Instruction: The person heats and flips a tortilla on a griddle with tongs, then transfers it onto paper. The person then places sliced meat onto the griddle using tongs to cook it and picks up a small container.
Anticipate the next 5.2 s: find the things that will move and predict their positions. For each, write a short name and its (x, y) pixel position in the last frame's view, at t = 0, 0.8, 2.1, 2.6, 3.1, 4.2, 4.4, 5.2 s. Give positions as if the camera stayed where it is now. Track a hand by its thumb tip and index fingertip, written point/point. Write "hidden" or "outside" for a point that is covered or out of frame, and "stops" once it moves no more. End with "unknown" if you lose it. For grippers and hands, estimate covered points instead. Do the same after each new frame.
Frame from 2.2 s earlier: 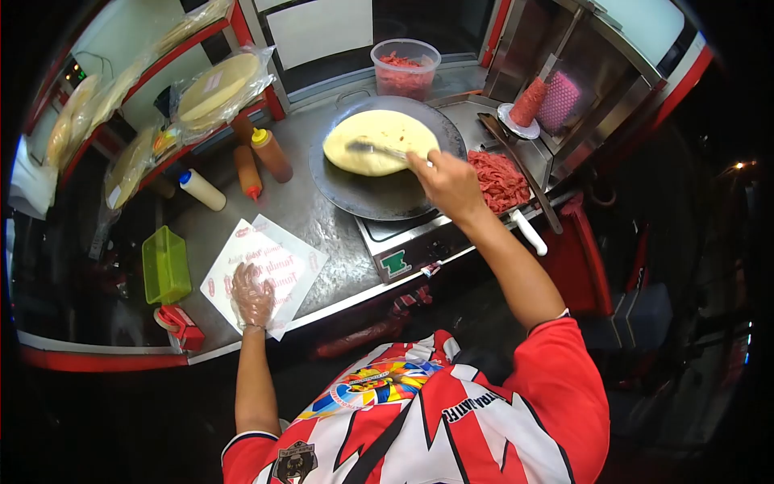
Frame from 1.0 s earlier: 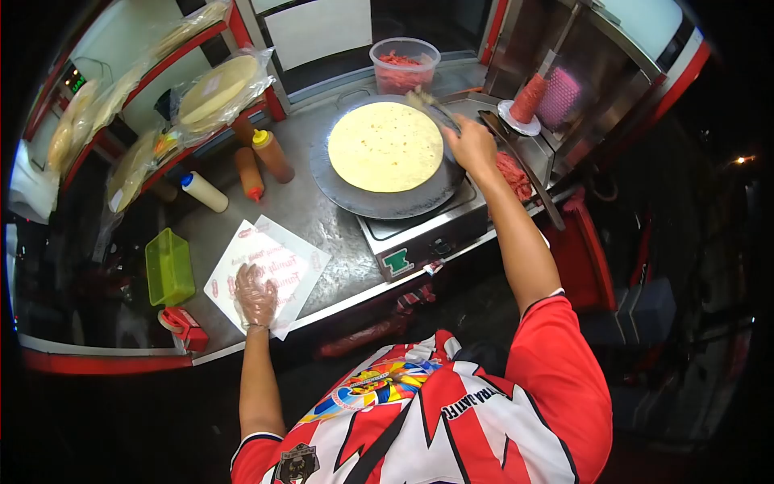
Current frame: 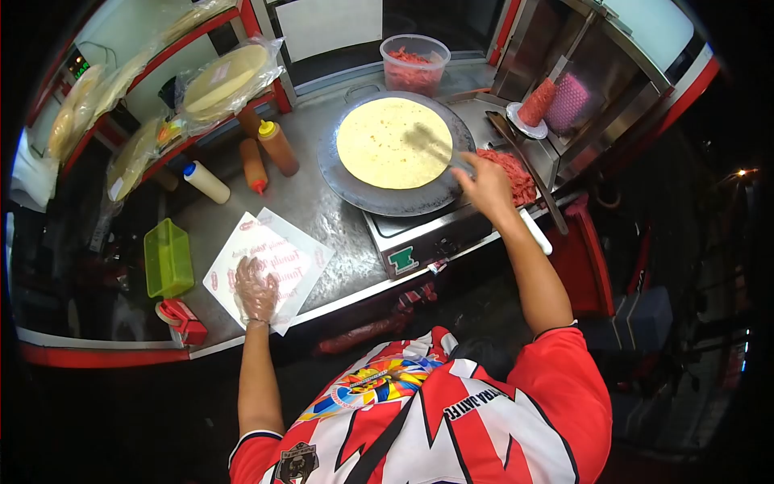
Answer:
metal tongs: (440, 150) (426, 165) (418, 203) (414, 205) (416, 201) (464, 184) stops
left hand: (270, 278)/(256, 261) (267, 278)/(247, 257) (272, 280)/(260, 264) (272, 280)/(261, 264) (271, 280)/(255, 261) (266, 285)/(253, 266) (265, 283)/(252, 267) (260, 285)/(254, 277)
right hand: (454, 170)/(462, 155) (447, 188)/(452, 167) (436, 228)/(444, 208) (430, 232)/(441, 210) (437, 222)/(445, 202) (484, 207)/(485, 185) (489, 205)/(489, 186) (484, 207)/(488, 192)

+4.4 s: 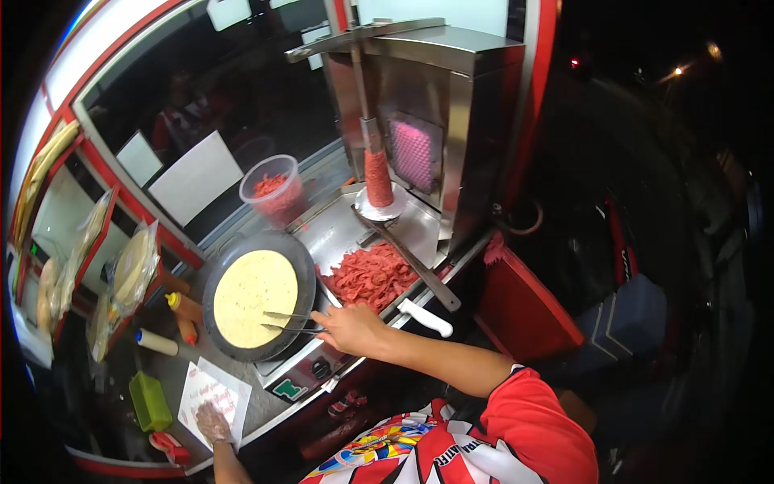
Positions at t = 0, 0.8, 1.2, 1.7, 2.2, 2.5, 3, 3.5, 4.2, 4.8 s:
metal tongs: (294, 323) (294, 321) (291, 322) (293, 324) (294, 325) (290, 321) (274, 337) (255, 347) (236, 353) (222, 347)
right hand: (316, 336)/(315, 315) (320, 336)/(322, 319) (319, 336)/(315, 316) (321, 337)/(314, 315) (320, 338)/(314, 315) (315, 337)/(310, 312) (295, 356)/(298, 339) (270, 367)/(274, 351) (248, 374)/(256, 359) (232, 365)/(240, 351)

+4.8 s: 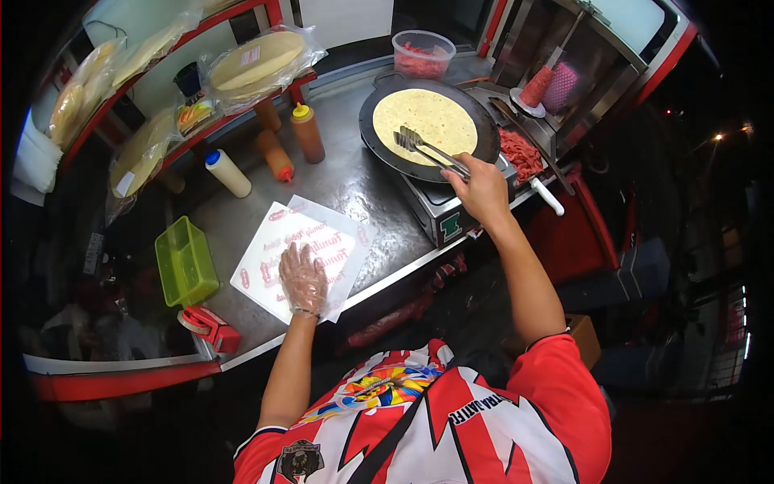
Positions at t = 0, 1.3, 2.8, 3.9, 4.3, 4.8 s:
metal tongs: (432, 152) (451, 167) (498, 101) (483, 98) (479, 132) (507, 172)
left hand: (318, 263)/(304, 247) (318, 263)/(302, 246) (315, 262)/(301, 246) (316, 264)/(297, 251) (238, 194)/(234, 179) (200, 119)/(195, 110)
right hand: (445, 172)/(456, 161) (467, 188)/(475, 174) (516, 127)/(520, 113) (491, 111)/(498, 103) (498, 159)/(502, 141) (517, 207)/(524, 186)

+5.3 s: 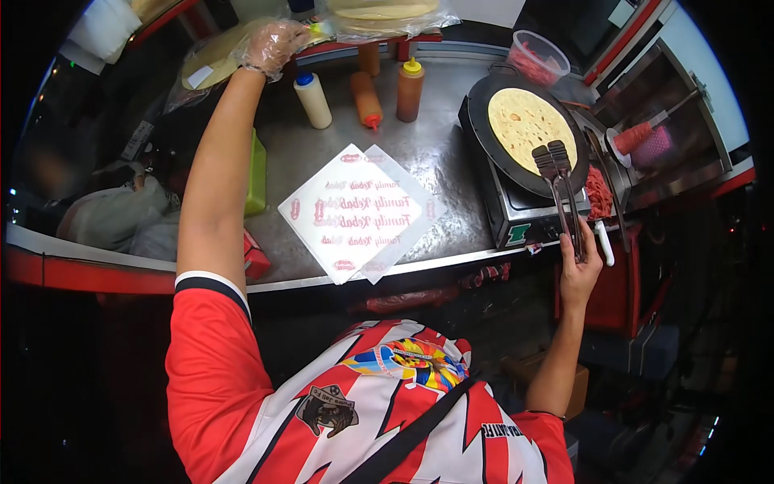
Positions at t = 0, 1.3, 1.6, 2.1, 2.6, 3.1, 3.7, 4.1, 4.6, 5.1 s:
metal tongs: (562, 196) (544, 201) (539, 200) (536, 203) (528, 205) (535, 199) (586, 175) (611, 190) (613, 92) (595, 177)
round tortilla: (532, 132) (532, 132) (532, 132) (532, 132) (532, 132) (532, 132) (532, 132) (532, 132) (562, 92) (549, 130)
left hand: (307, 37)/(303, 30) (306, 39)/(303, 31) (307, 39)/(305, 30) (306, 40)/(303, 33) (307, 41)/(302, 33) (304, 41)/(302, 34) (359, 203)/(354, 194) (370, 206)/(364, 195) stops
right hand: (564, 236)/(577, 216) (548, 239)/(560, 218) (542, 238)/(555, 217) (541, 241)/(554, 220) (535, 243)/(549, 222) (541, 239)/(555, 218) (593, 207)/(599, 192) (631, 205)/(628, 187) (624, 110)/(627, 94) (612, 199)/(615, 176)

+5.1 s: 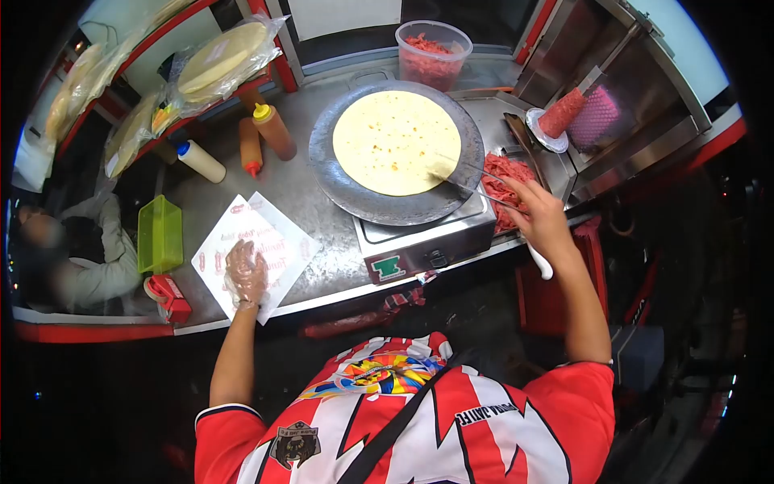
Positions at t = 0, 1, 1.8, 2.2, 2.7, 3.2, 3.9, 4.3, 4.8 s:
metal tongs: (476, 185) (271, 279) (557, 217) (543, 205) (566, 146) (539, 169) (543, 114) (542, 178) (553, 166)
round tortilla: (397, 143) (242, 260) (249, 258) stops
large bunch of sliced red meat: hidden hidden hidden (510, 184) (513, 107) (419, 147) stops
small bunch of sliced red meat: hidden hidden hidden hidden hidden hidden (430, 92) (355, 135) (355, 135)
left hand: (257, 256)/(250, 243) (219, 257)/(224, 247) (194, 263)/(188, 249) (188, 263)/(186, 251) (263, 377)/(267, 384) (285, 383)/(287, 384) (296, 365)/(297, 364) (290, 367)/(290, 364) (285, 357)/(287, 357)
right hand: (509, 209)/(507, 179) (308, 293)/(289, 276) (564, 238)/(574, 223) (554, 222)/(557, 212) (582, 183)/(588, 164) (553, 192)/(563, 173) (564, 151)/(565, 126) (561, 197)/(564, 184) (563, 185)/(573, 174)

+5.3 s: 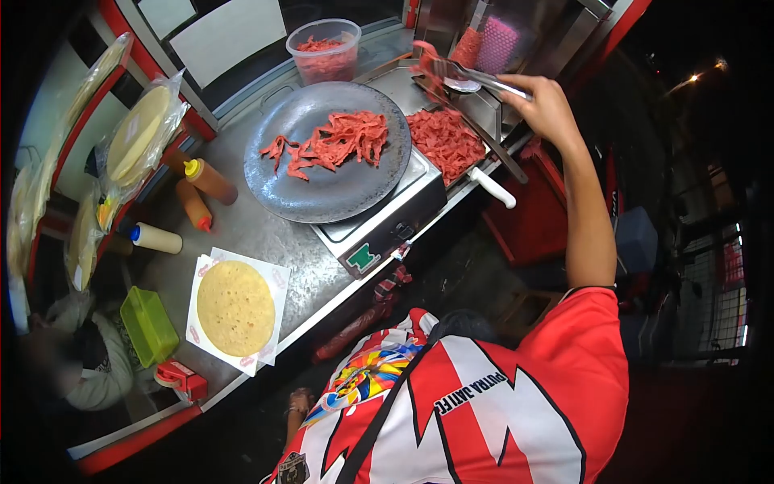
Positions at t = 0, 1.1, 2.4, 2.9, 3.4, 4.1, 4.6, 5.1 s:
metal tongs: (476, 79) (455, 118) (312, 161) (350, 137) (472, 120) (468, 108) (441, 125) (432, 134)
large bunch of sliced red meat: (346, 139) (346, 139) (315, 147) (320, 145) stops
left hand: (313, 389)/(313, 390) (310, 387)/(312, 389) (294, 400)/(295, 399) (294, 401)/(295, 399) (315, 389)/(313, 385) (412, 239)/(399, 247) (387, 314)/(384, 330) (347, 384)/(345, 387)
right hand: (502, 94)/(501, 78) (479, 135)/(478, 117) (334, 174)/(335, 149) (368, 153)/(373, 130) (496, 146)/(497, 132) (491, 112)/(491, 110) (472, 119)/(467, 112) (458, 134)/(460, 129)

